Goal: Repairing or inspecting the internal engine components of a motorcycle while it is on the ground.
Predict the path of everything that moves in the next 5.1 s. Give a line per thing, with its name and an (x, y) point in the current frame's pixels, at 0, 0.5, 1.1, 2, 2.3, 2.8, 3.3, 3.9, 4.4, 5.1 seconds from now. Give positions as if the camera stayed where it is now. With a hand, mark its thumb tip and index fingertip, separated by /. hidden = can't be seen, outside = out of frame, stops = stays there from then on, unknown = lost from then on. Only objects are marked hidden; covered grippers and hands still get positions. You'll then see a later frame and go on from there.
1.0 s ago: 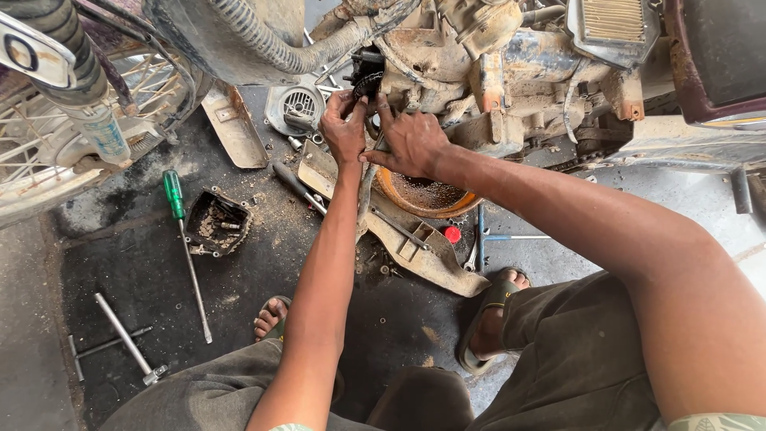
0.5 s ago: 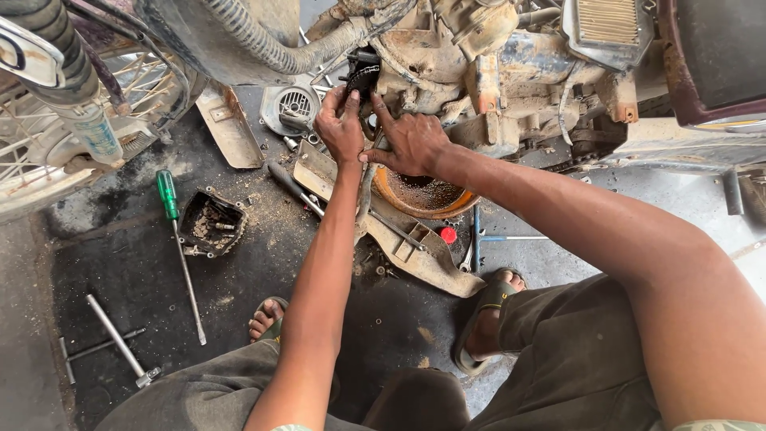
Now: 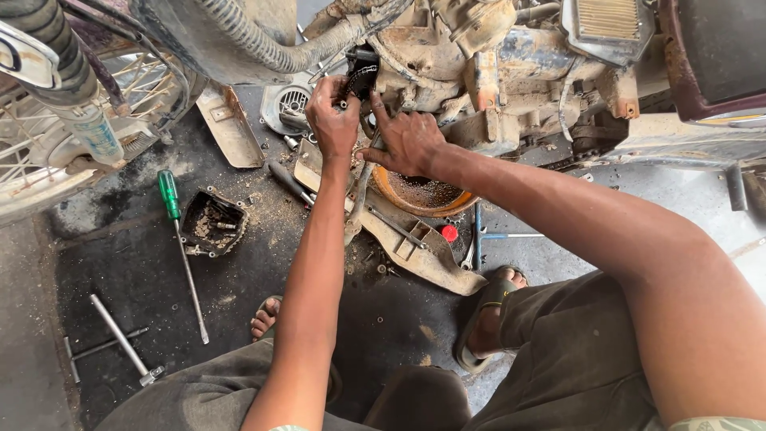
left hand: (349, 92)/(347, 83) (348, 92)/(345, 84) (352, 81)/(349, 65) (369, 86)/(370, 58) (371, 83)/(366, 55) (363, 79)/(355, 64) (363, 84)/(358, 66) (366, 77)/(364, 54) (355, 76)/(356, 70) (367, 79)/(366, 56)
right hand: (357, 157)/(378, 88) (357, 159)/(377, 90) (359, 159)/(379, 91) (361, 163)/(394, 129) (367, 165)/(404, 151) (370, 161)/(394, 136) (363, 163)/(387, 123) (376, 158)/(405, 147) (376, 154)/(383, 119) (368, 157)/(374, 97)

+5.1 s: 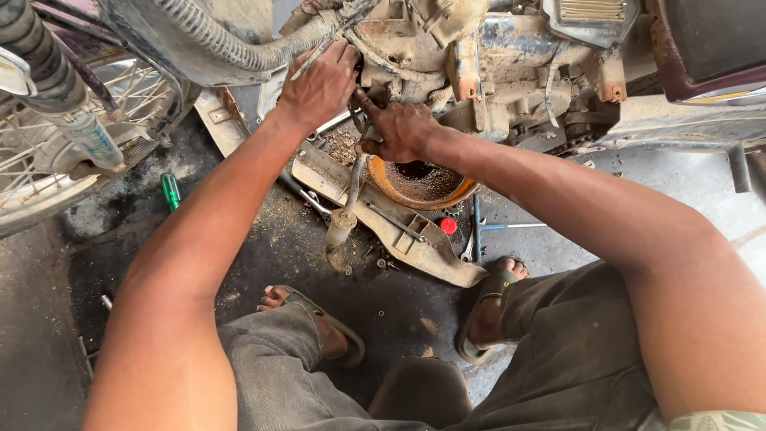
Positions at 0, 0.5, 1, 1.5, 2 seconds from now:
left hand: (353, 72)/(351, 50) (354, 77)/(353, 54) (357, 75)/(343, 64) (355, 70)/(345, 47) (347, 75)/(342, 59)
right hand: (357, 149)/(360, 90) (358, 150)/(361, 129) (317, 146)/(332, 108) (317, 131)/(353, 86) (315, 131)/(352, 84)

